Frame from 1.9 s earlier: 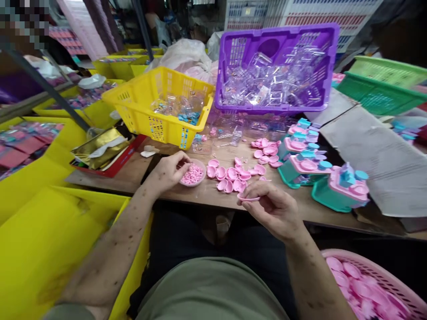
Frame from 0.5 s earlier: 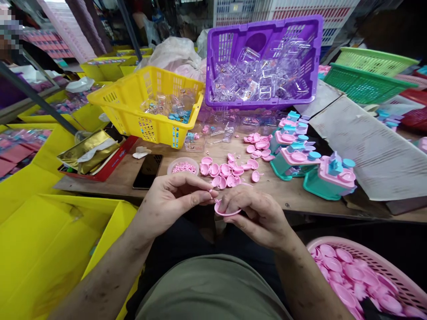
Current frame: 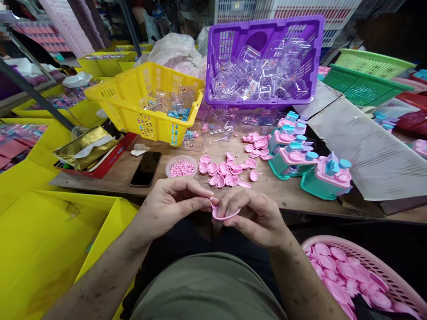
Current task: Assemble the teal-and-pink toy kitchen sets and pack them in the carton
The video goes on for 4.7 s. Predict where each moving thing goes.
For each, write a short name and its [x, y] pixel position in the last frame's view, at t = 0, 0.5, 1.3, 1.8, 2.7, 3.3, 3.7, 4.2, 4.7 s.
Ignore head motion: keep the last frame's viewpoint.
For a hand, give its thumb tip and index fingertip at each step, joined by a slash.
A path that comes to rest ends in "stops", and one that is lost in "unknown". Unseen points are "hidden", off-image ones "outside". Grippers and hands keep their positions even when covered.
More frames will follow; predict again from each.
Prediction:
pink oval plastic toy part: [225, 212] [225, 213] [244, 183] hidden hidden hidden hidden hidden hidden
pink oval plastic toy part: hidden hidden hidden hidden [205, 176] [206, 206] [206, 217] [243, 181] hidden
left hand: [219, 205]/[211, 200] [220, 206]/[211, 205] [178, 169]/[177, 168] unknown
right hand: [225, 225]/[228, 225] [224, 226]/[227, 225] [242, 186]/[242, 186] [246, 147]/[247, 143] [203, 182]/[202, 180] [205, 216]/[204, 216] [209, 228]/[204, 230] [228, 182]/[226, 183] [253, 150]/[249, 145]

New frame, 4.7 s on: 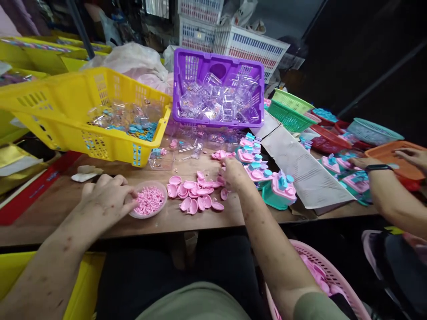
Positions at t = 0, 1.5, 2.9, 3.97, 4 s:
pink oval plastic toy part: hidden [183, 216] [182, 213] [170, 220] [171, 220]
left hand: [136, 200]/[133, 201] [143, 200]/[150, 197] [150, 195]/[152, 194] [165, 214]/[163, 206] [165, 215]/[164, 208]
right hand: [221, 168]/[218, 163] [176, 215]/[185, 207] [173, 212]/[173, 202] [163, 236]/[171, 230] [164, 236]/[171, 230]

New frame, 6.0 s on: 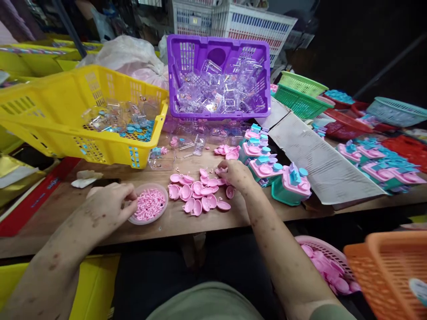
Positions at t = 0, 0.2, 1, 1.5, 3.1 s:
pink oval plastic toy part: [221, 171] [223, 165] [178, 248] outside hidden
right hand: [220, 170]/[219, 169] [221, 163]/[217, 163] [184, 244]/[177, 241] outside/[158, 297] outside/[240, 287]

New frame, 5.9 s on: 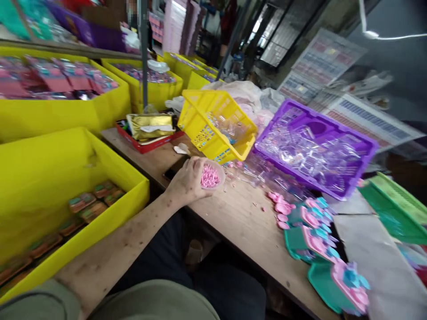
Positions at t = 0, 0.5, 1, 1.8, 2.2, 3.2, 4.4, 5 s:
round bowl of small pink pegs: [210, 176] [165, 151] stops
teal-and-pink toy kitchen set: [308, 244] [308, 244] [308, 244] [246, 226] [254, 225] [247, 206] [242, 207] [241, 207]
clear plastic cover: hidden hidden hidden hidden hidden [275, 214] [250, 199] [250, 198]
left hand: [207, 189]/[207, 161] [173, 161]/[160, 136] [198, 181]/[193, 169] [244, 241]/[257, 201] [251, 242]/[249, 191] [274, 218]/[271, 189] [242, 225]/[240, 188] [242, 224]/[240, 188]

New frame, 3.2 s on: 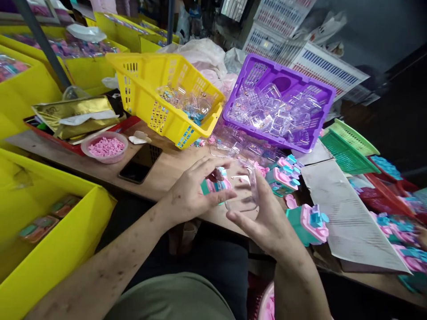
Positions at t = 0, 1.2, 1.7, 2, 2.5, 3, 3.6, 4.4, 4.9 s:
teal-and-pink toy kitchen set: [216, 186] [218, 185] [217, 186] [216, 185] [216, 185] [206, 179] [170, 163] stops
teal-and-pink toy kitchen set: [308, 224] [308, 224] [308, 224] [308, 224] [308, 224] [308, 224] [274, 212] [223, 190] [224, 189]
clear plastic cover: [242, 188] [219, 176] [219, 175] [219, 176] [218, 178] [213, 176] [172, 154] stops
clear plastic cover: hidden hidden hidden hidden hidden hidden hidden [235, 142] [227, 183]
left hand: [238, 195]/[234, 162] [219, 203]/[210, 167] [219, 202]/[210, 167] [218, 202]/[211, 167] [220, 207]/[211, 168] [204, 197]/[201, 165] [218, 206]/[219, 184] [226, 215]/[217, 167] [227, 212]/[217, 170]
right hand: [225, 207]/[252, 159] [217, 177]/[210, 158] [216, 179]/[209, 159] [216, 178]/[212, 160] [214, 177]/[212, 162] [227, 169]/[222, 159] [271, 215]/[272, 201] [231, 144]/[232, 125] [215, 175]/[215, 165]

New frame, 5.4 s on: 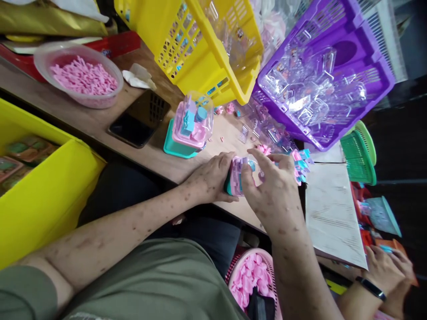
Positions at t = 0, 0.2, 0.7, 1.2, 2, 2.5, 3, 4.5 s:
teal-and-pink toy kitchen set: [239, 176] [238, 176] [239, 176] [235, 178] [220, 165] [218, 152] stops
teal-and-pink toy kitchen set: [292, 173] [292, 173] [292, 173] [292, 173] [294, 176] [295, 190] [249, 194] [252, 197]
clear plastic cover: [248, 172] [247, 172] [246, 172] [242, 175] [225, 156] [226, 143] stops
left hand: [235, 199]/[240, 158] [235, 199]/[241, 159] [234, 199]/[239, 160] [234, 201]/[241, 162] [218, 182]/[219, 138] [246, 219]/[262, 205] [245, 222]/[259, 171] [247, 221]/[258, 174]
right hand: [245, 165]/[248, 148] [243, 165]/[247, 149] [241, 165]/[244, 149] [240, 165]/[241, 152] [295, 170]/[292, 165] [293, 196]/[321, 182] [265, 144]/[272, 126] [223, 126]/[228, 105]

